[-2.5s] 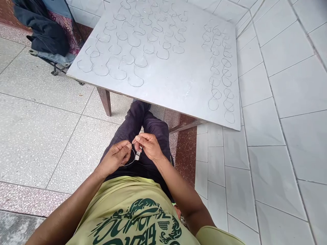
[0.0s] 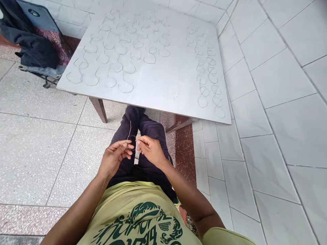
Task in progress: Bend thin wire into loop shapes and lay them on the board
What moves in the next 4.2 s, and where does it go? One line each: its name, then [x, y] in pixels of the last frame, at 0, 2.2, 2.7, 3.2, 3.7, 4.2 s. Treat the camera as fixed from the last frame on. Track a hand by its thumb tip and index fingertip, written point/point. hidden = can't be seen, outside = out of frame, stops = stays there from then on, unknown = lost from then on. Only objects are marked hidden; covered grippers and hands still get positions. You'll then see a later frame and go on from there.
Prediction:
thin wire piece: [131, 137] hidden hidden hidden [191, 57] [191, 57]
thin wire piece: [164, 52] [162, 58] [166, 91] [163, 95] [150, 117] [142, 125]
left hand: [128, 145]/[131, 142] [125, 146]/[125, 146] [127, 146]/[127, 147] [134, 145]/[133, 145] [143, 116]/[144, 112] [142, 129]/[144, 130]
right hand: [139, 141]/[136, 143] [161, 62]/[160, 58] [163, 108]/[163, 98] [166, 112]/[160, 108] [158, 121]/[154, 122] [150, 124]/[150, 126]

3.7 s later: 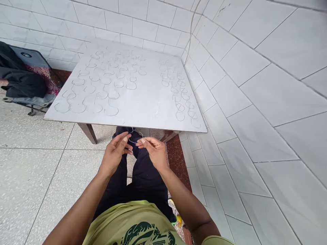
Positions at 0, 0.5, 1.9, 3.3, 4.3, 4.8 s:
thin wire piece: [135, 137] [128, 146] [129, 154] [116, 160] [114, 159] [115, 163]
left hand: [128, 138]/[130, 133] [128, 149]/[131, 150] [124, 158]/[128, 160] [114, 162]/[119, 165] [115, 163]/[118, 161] [113, 168]/[117, 169]
right hand: [143, 140]/[140, 141] [136, 144]/[136, 146] [134, 149]/[130, 144] [130, 150]/[129, 148] [124, 165]/[121, 164] [122, 162]/[119, 165]

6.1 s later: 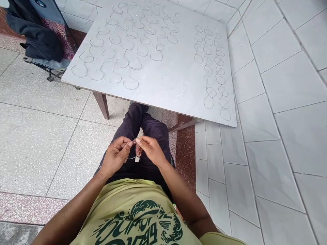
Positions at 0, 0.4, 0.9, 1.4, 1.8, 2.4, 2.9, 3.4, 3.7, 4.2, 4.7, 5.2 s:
thin wire piece: [134, 148] [134, 151] [132, 150] [128, 139] [131, 138] [128, 144] [127, 142] [129, 144] [126, 141] [125, 139] [133, 127] [195, 80]
left hand: [132, 143]/[132, 147] [133, 147]/[131, 152] [131, 145]/[129, 151] [126, 139]/[124, 144] [127, 140]/[129, 139] [122, 138]/[122, 145] [119, 137]/[127, 140] [127, 145]/[130, 145] [124, 142]/[126, 146] [122, 140]/[124, 142] [131, 136]/[128, 130] [127, 142]/[124, 139]
right hand: [137, 140]/[134, 147] [136, 140]/[133, 141] [137, 136]/[132, 137] [134, 141]/[132, 149] [136, 138]/[137, 146] [135, 145]/[141, 155] [134, 143]/[142, 151] [132, 144]/[140, 149] [133, 142]/[129, 142] [131, 138]/[131, 139] [141, 129]/[143, 137] [197, 79]/[196, 85]

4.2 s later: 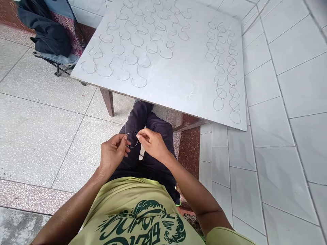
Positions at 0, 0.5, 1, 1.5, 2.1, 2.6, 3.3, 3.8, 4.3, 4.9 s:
thin wire piece: [131, 136] [140, 125] [209, 78] [211, 63] [209, 63] stops
thin wire piece: [166, 52] [166, 52] [166, 52] [166, 52] [166, 52] [160, 57] [165, 86] [162, 91] [161, 102] [135, 128]
left hand: [128, 137]/[130, 140] [138, 134]/[135, 127] [132, 140]/[129, 136] [129, 136]/[127, 135] [130, 136]/[128, 136] [128, 136]/[128, 137] [129, 138]/[129, 137] [130, 139]/[129, 139] [133, 133]/[132, 132] [130, 136]/[137, 130]
right hand: [137, 136]/[137, 137] [148, 128]/[150, 135] [209, 77]/[208, 84] [212, 64]/[213, 64] [194, 58]/[192, 60] [166, 59]/[162, 65] [164, 105]/[166, 98] [169, 110]/[165, 103] [166, 113]/[160, 111] [156, 125]/[150, 124]

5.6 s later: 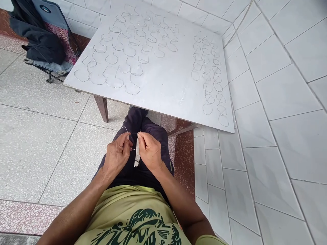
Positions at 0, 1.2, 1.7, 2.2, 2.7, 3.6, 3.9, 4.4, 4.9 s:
thin wire piece: [130, 134] [130, 141] [125, 167] [119, 170] [126, 164] [128, 149] [130, 146] [125, 145] [124, 143]
left hand: [129, 138]/[132, 134] [132, 139]/[130, 149] [127, 166]/[118, 170] [123, 170]/[113, 173] [128, 160]/[121, 169] [126, 144]/[128, 154] [128, 145]/[133, 151] [126, 151]/[132, 151] [122, 150]/[126, 147]
right hand: [141, 136]/[136, 136] [136, 143]/[133, 145] [136, 150]/[125, 152] [133, 155]/[137, 157] [135, 149]/[142, 153] [135, 148]/[139, 153] [136, 146]/[139, 157] [134, 140]/[141, 153] [134, 141]/[130, 151]

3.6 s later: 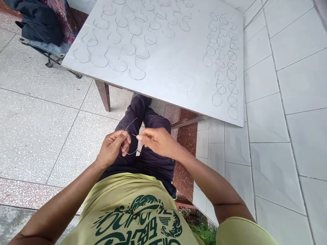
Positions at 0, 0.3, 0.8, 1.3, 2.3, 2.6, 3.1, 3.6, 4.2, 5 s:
thin wire piece: [130, 137] [132, 135] [127, 133] [126, 130] [139, 138] [137, 134] [137, 137] [143, 136] [148, 113] [145, 120]
left hand: [127, 132]/[129, 142] [130, 133]/[135, 140] [127, 139]/[134, 139] [123, 138]/[128, 135] [135, 143]/[139, 143] [136, 143]/[139, 137] [136, 142]/[138, 144] [145, 137]/[145, 142] [148, 115]/[148, 113] [145, 112]/[148, 117]
right hand: [138, 136]/[141, 142] [139, 134]/[141, 146] [137, 128]/[143, 142] [137, 129]/[132, 140] [150, 136]/[146, 153] [145, 137]/[144, 152] [144, 143]/[137, 140] [150, 134]/[141, 131] [158, 114]/[149, 110] [158, 122]/[147, 120]

